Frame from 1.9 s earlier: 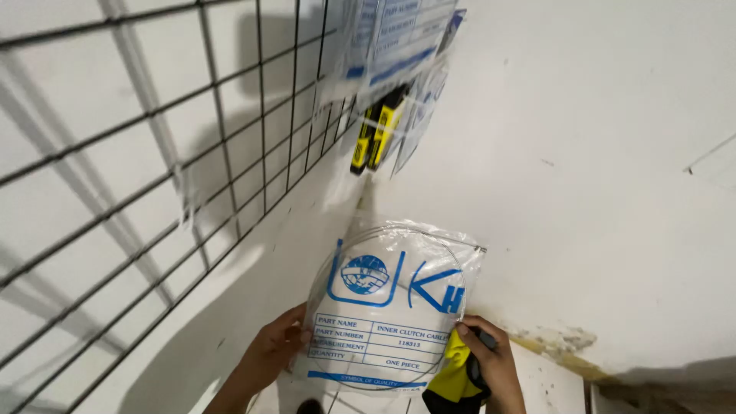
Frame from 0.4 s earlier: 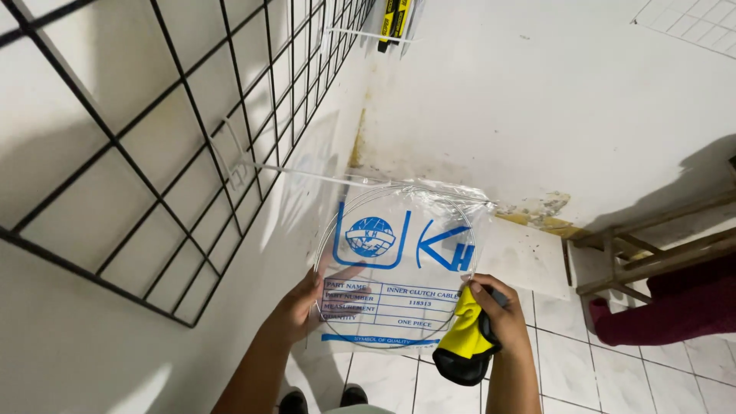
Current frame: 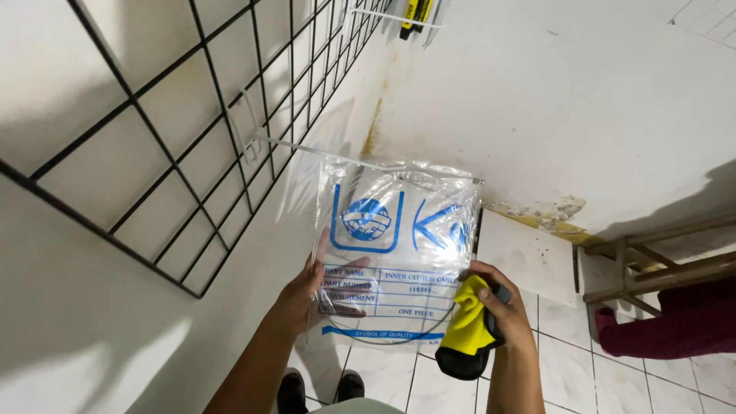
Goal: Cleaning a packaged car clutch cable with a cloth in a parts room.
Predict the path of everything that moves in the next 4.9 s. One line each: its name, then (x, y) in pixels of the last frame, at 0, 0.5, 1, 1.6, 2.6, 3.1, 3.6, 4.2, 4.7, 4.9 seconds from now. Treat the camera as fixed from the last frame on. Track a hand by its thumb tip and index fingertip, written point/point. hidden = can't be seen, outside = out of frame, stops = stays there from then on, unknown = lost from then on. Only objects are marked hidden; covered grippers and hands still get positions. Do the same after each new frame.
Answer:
clutch cable in clear bag with blue print: (394, 255) (377, 267) (383, 289) (391, 316) (375, 387) (338, 391) (333, 384) (343, 396) (400, 409) outside
yellow and dark gray cloth: (469, 329) (506, 349) (374, 359) (354, 402) outside outside outside outside outside outside
left hand: (320, 265)/(337, 230) (305, 284)/(330, 239) (327, 312)/(349, 273) (313, 345)/(360, 334) outside/(329, 393) outside/(290, 382) outside/(295, 360) outside/(312, 385) outside/(358, 397) outside/(369, 411)
right hand: (476, 294)/(469, 266) (528, 330)/(539, 314) (328, 395)/(334, 355) outside/(322, 378) outside outside outside outside/(397, 411) outside outside

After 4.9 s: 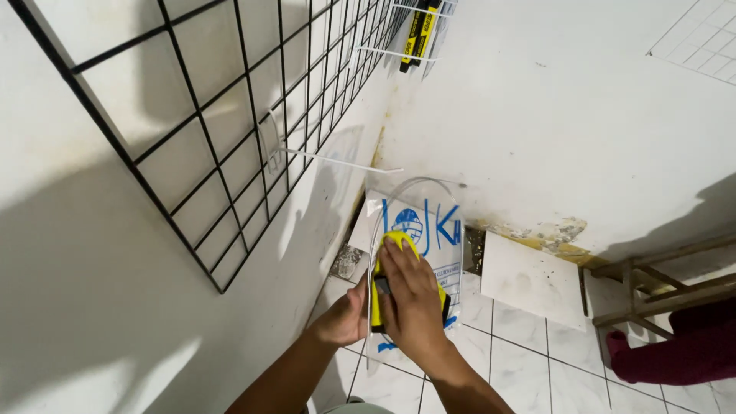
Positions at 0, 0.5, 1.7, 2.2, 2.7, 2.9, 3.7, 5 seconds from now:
clutch cable in clear bag with blue print: (414, 262) (418, 253) (406, 263) (415, 276) (403, 285) (411, 277) (393, 284) (386, 282)
yellow and dark gray cloth: (404, 283) (400, 279) (380, 290) (398, 267) (407, 248) (385, 285) (427, 246) (425, 265)
left hand: (350, 294)/(393, 258) (369, 291)/(382, 262) (366, 310)/(357, 251) (363, 321)/(363, 266) (362, 325)/(363, 267) (355, 322)/(361, 273) (351, 333)/(357, 279) (354, 332)/(357, 279)
right hand: (380, 292)/(382, 251) (376, 290)/(377, 249) (362, 305)/(350, 283) (395, 264)/(375, 255) (407, 253)/(398, 224) (380, 293)/(360, 269) (430, 248)/(426, 215) (426, 264)/(423, 234)

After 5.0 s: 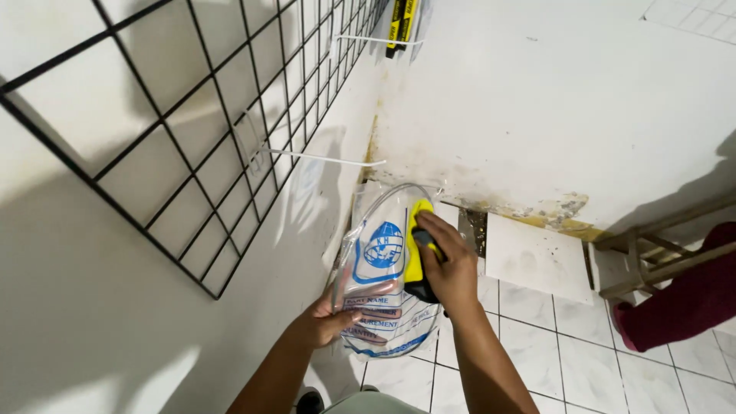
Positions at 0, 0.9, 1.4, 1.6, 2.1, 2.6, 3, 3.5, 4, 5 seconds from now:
clutch cable in clear bag with blue print: (385, 270) (389, 234) (366, 211) (369, 208) (369, 217) (397, 232) (391, 248) (412, 251) (389, 255) (372, 241)
yellow and dark gray cloth: (422, 251) (374, 311) (385, 304) (383, 313) (416, 281) (392, 274) (401, 243) (376, 272) (422, 234) (422, 274)
left hand: (357, 322)/(355, 269) (343, 271)/(342, 234) (322, 257)/(311, 219) (327, 256)/(320, 216) (328, 263)/(321, 224) (348, 279)/(347, 240) (340, 284)/(342, 252) (348, 291)/(351, 262) (337, 290)/(339, 259) (332, 281)/(331, 241)
right hand: (423, 250)/(418, 220) (351, 323)/(342, 308) (398, 312)/(381, 300) (388, 320)/(373, 308) (428, 293)/(418, 265) (384, 272)/(376, 260) (399, 238)/(385, 219) (363, 279)/(343, 270) (424, 229)/(413, 204) (431, 278)/(423, 249)

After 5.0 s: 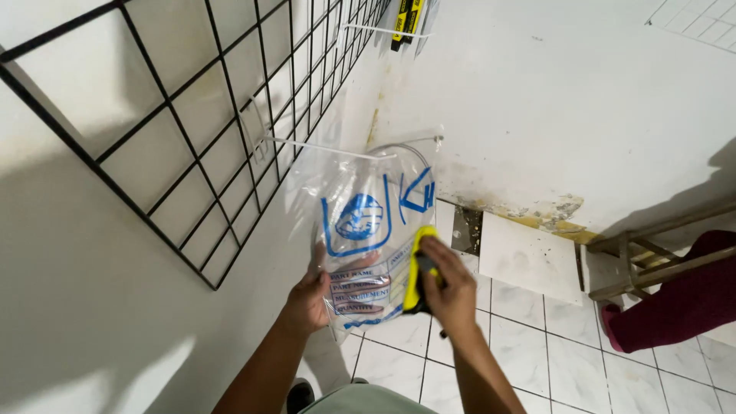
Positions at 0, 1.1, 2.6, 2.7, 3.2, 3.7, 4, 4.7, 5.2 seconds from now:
clutch cable in clear bag with blue print: (373, 236) (373, 243) (379, 233) (392, 233) (405, 257) (411, 251) (412, 248) (410, 257) (401, 250)
yellow and dark gray cloth: (421, 271) (434, 278) (395, 314) (390, 317) (447, 265) (379, 263) (372, 286) (380, 278) (395, 277)
left hand: (330, 275)/(331, 234) (328, 284)/(342, 249) (397, 281)/(368, 222) (392, 276)/(368, 221) (360, 256)/(389, 230) (355, 244)/(378, 241) (345, 237)/(370, 244) (349, 271)/(376, 266) (354, 273)/(368, 274)
right hand: (430, 275)/(423, 245) (431, 278)/(431, 249) (391, 323)/(399, 297) (390, 333)/(388, 299) (453, 264)/(468, 237) (369, 287)/(366, 246) (353, 315)/(349, 274) (377, 304)/(367, 261) (395, 297)/(384, 257)

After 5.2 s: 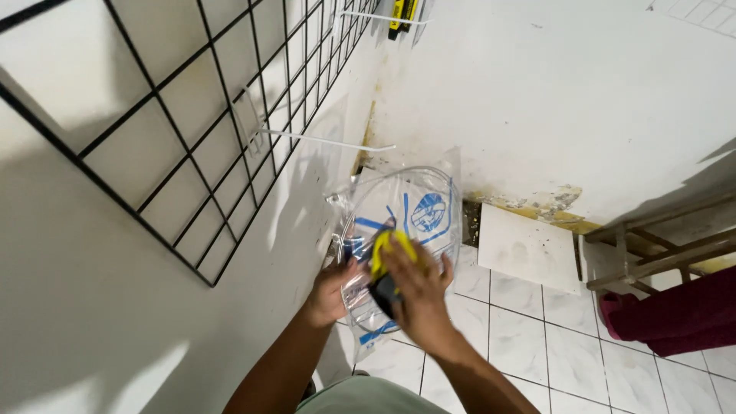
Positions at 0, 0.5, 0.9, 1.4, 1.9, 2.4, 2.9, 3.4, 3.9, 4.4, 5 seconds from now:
clutch cable in clear bag with blue print: (399, 244) (401, 249) (396, 243) (393, 264) (396, 264) (377, 272) (378, 271) (371, 270) (397, 277) (393, 249) (381, 231)
yellow and dark gray cloth: (393, 270) (371, 276) (366, 293) (398, 245) (374, 268) (419, 257) (423, 256) (419, 282) (414, 254) (365, 302) (371, 311)
left hand: (352, 267)/(366, 268) (342, 274)/(393, 260) (351, 269)/(374, 228) (354, 282)/(358, 275) (358, 286)/(361, 268) (366, 295)/(364, 239) (376, 282)/(380, 255) (343, 283)/(343, 269) (375, 290)/(377, 236) (312, 246)/(365, 269) (338, 242)/(367, 207)
right hand: (394, 291)/(382, 251) (369, 297)/(351, 263) (365, 313)/(345, 283) (399, 255)/(396, 210) (366, 282)/(353, 247) (417, 252)/(416, 216) (419, 253)/(417, 216) (414, 276)/(414, 243) (409, 255)/(410, 218) (347, 318)/(333, 288) (359, 314)/(346, 296)

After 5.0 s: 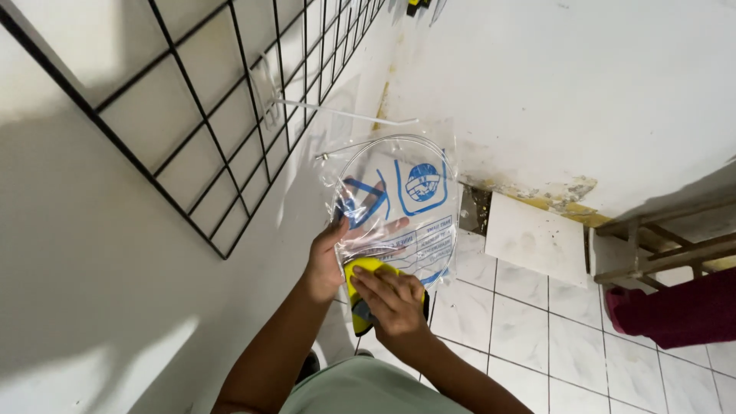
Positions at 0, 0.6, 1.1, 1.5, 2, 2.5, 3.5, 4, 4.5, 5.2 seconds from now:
clutch cable in clear bag with blue print: (391, 215) (402, 198) (392, 205) (390, 200) (384, 198) (403, 205) (392, 215) (390, 214) (390, 221) (377, 239)
yellow and dark gray cloth: (377, 294) (382, 292) (383, 293) (383, 295) (394, 287) (390, 298) (445, 253) (435, 265) (427, 268) (433, 252)
left hand: (348, 224)/(377, 190) (339, 202)/(350, 168) (341, 223)/(334, 169) (341, 230)/(333, 170) (324, 206)/(338, 173) (339, 210)/(355, 178) (335, 214)/(353, 179) (330, 211)/(343, 183) (326, 215)/(343, 191) (317, 225)/(330, 199)
right hand: (365, 297)/(353, 278) (365, 303)/(356, 282) (372, 304)/(360, 283) (373, 305)/(360, 287) (378, 295)/(372, 277) (370, 305)/(367, 289) (456, 264)/(449, 224) (444, 274)/(435, 237) (432, 273)/(426, 242) (436, 250)/(431, 220)

